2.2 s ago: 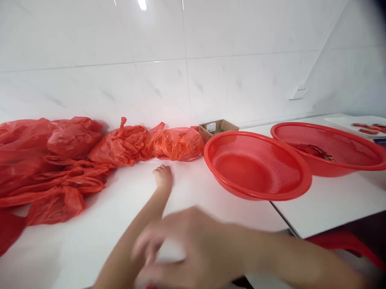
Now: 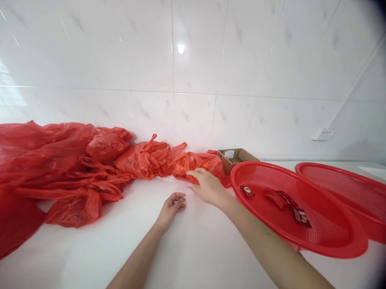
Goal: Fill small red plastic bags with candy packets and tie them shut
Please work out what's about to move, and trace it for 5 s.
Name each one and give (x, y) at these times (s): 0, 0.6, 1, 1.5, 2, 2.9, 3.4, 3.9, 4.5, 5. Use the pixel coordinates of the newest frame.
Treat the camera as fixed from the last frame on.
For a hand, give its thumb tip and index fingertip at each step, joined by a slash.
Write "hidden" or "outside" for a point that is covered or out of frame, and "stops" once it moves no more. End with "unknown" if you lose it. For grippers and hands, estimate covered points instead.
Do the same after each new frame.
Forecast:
small red plastic bag: hidden (208, 186) (209, 203) (210, 224) (202, 220) (194, 274) (190, 240) (204, 253) (210, 247) (208, 281)
open red bag stuffed with bags: (198, 167) (199, 175) (198, 173) stops
left hand: (186, 198)/(185, 196) (203, 191)/(205, 178) unknown
right hand: (190, 184)/(188, 174) (212, 184)/(205, 176) unknown

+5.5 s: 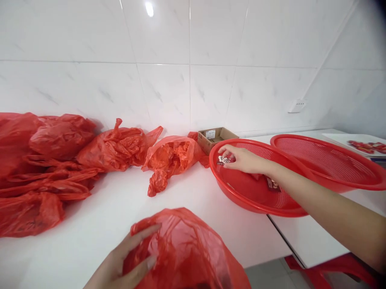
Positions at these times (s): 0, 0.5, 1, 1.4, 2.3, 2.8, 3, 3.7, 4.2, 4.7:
small red plastic bag: (184, 253) (199, 250) (204, 245) (203, 244) (193, 241) (182, 215) (178, 210) stops
dark red candy packet with white label: (226, 160) (182, 209) stops
red and white floral candy packet: hidden hidden (229, 183) (223, 175) (193, 218) (180, 199) (174, 186) (178, 193) stops
left hand: (156, 241)/(160, 218) (165, 234)/(162, 205) (166, 233)/(162, 206) (167, 229)/(161, 200) (169, 232)/(163, 200) (164, 199)/(163, 185) (161, 185)/(168, 189) (166, 195)/(168, 201) (170, 199)/(171, 205) (168, 199)/(169, 205)
right hand: (225, 167)/(219, 158) (201, 210)/(190, 203) (226, 183)/(228, 183) (224, 165)/(215, 181) (204, 222)/(192, 217) (192, 193)/(184, 193) (186, 185)/(180, 187) (185, 190)/(179, 187) (183, 187)/(185, 190) (184, 185)/(185, 193)

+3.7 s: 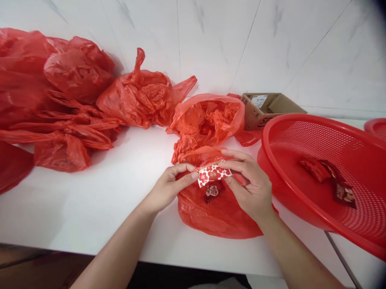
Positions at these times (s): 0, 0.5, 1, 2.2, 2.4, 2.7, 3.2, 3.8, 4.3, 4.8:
small red plastic bag: (217, 202) (217, 202) (217, 202) (227, 193) (229, 193) (228, 193) (230, 194) (222, 194) (217, 189) (227, 197)
red and white floral candy packet: (214, 173) (215, 176) (216, 177) (205, 176) stops
red snack packet with yellow print: (314, 169) (314, 169) (314, 169) (314, 169) (314, 169) (312, 161) (314, 189) (210, 181) stops
red and gold candy packet: (332, 171) (332, 171) (332, 171) (332, 171) (332, 171) (317, 173) (288, 176) (243, 181) (240, 175) (230, 201)
left hand: (199, 173)/(198, 180) (203, 179)/(202, 185) (201, 178)/(200, 185) (192, 177)/(199, 158) (194, 178)/(199, 159) (196, 175)/(198, 159) (197, 174)/(197, 155) (193, 173)/(196, 153) (186, 167)/(188, 149) (189, 193)/(201, 156)
right hand: (227, 174)/(221, 167) (225, 168)/(224, 173) (229, 168)/(226, 178) unknown

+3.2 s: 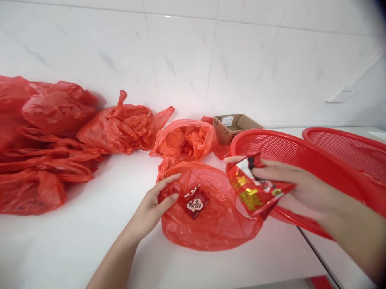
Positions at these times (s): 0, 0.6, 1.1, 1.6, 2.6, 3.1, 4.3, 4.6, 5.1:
small red plastic bag: (206, 206) (199, 208) (196, 203) (204, 210) (208, 212) (183, 229) hidden hidden outside
red snack packet with yellow print: (256, 189) (192, 198) (192, 198) (192, 198) (192, 198) (192, 198) hidden hidden hidden
red and gold candy packet: (256, 182) (220, 193) (217, 187) (213, 214) (213, 214) (213, 214) hidden hidden hidden
left hand: (178, 193)/(179, 175) (175, 192)/(177, 174) (169, 188)/(169, 171) (173, 213)/(181, 176) (179, 209)/(178, 174) (126, 234)/(116, 196) (86, 183)/(105, 185) (46, 200)/(70, 199) (45, 207)/(67, 197)
right hand: (250, 170)/(236, 168) (220, 187)/(212, 169) (225, 182)/(218, 163) (271, 173)/(265, 159) (236, 195)/(218, 179) (236, 244)/(235, 236) unknown

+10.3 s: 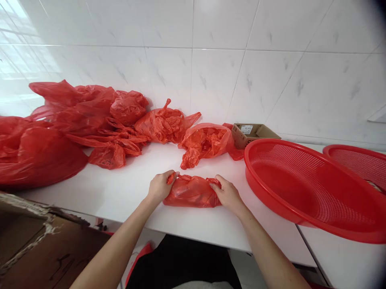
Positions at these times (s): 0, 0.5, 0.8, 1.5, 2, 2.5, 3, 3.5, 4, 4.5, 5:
red plastic colander basket: (360, 166) (360, 166) (360, 166) (360, 166) (360, 166) (360, 166) (360, 166) (360, 166) (360, 166) (360, 166) outside
small red plastic bag: (192, 192) (191, 189) (187, 189) (195, 191) (191, 201) (198, 214) (163, 187) (97, 169) stops
small red plastic bag: (191, 157) (191, 157) (191, 157) (191, 157) (191, 157) (191, 157) (191, 157) (191, 157) (198, 155) (186, 152) (175, 156)
left hand: (177, 173)/(173, 183) (179, 174)/(177, 179) (179, 166)/(182, 168) (189, 180)/(196, 173) (156, 170)/(156, 183) (163, 188)/(165, 163) (158, 177)/(152, 179) (117, 145)/(121, 146) (195, 166)/(194, 155) (179, 160)/(183, 152) (253, 189)/(246, 176)
right hand: (212, 183)/(216, 189) (212, 183)/(212, 185) (203, 185)/(203, 170) (195, 190)/(196, 176) (218, 180)/(218, 182) (230, 186)/(228, 188) (233, 188)/(233, 185) (215, 191)/(215, 191) (196, 170)/(193, 163) (384, 184)/(384, 177) outside

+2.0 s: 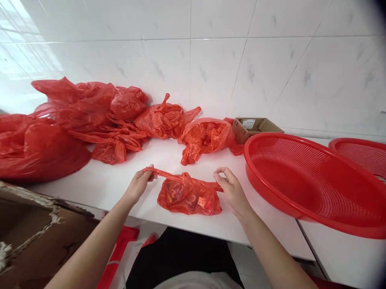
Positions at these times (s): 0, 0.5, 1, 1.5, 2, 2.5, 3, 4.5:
red plastic colander basket: (362, 157) (362, 157) (362, 157) (362, 157) (362, 157) (362, 157) outside (328, 168)
small red plastic bag: (189, 195) (195, 207) (162, 181) (99, 165) stops
small red plastic bag: (191, 153) (191, 153) (191, 153) (191, 153) (195, 151) (183, 148) (173, 151) (173, 151)
left hand: (154, 165)/(154, 177) (159, 182)/(162, 158) (154, 171)/(148, 173) (116, 141)/(120, 141) (193, 161)/(192, 150) (177, 155)/(181, 147) (250, 183)/(244, 170) (201, 178)/(204, 179)
right hand: (215, 175)/(215, 177) (226, 180)/(226, 182) (230, 182)/(230, 179) (213, 186)/(213, 186) (194, 165)/(192, 158) outside outside (321, 215)/(316, 206)

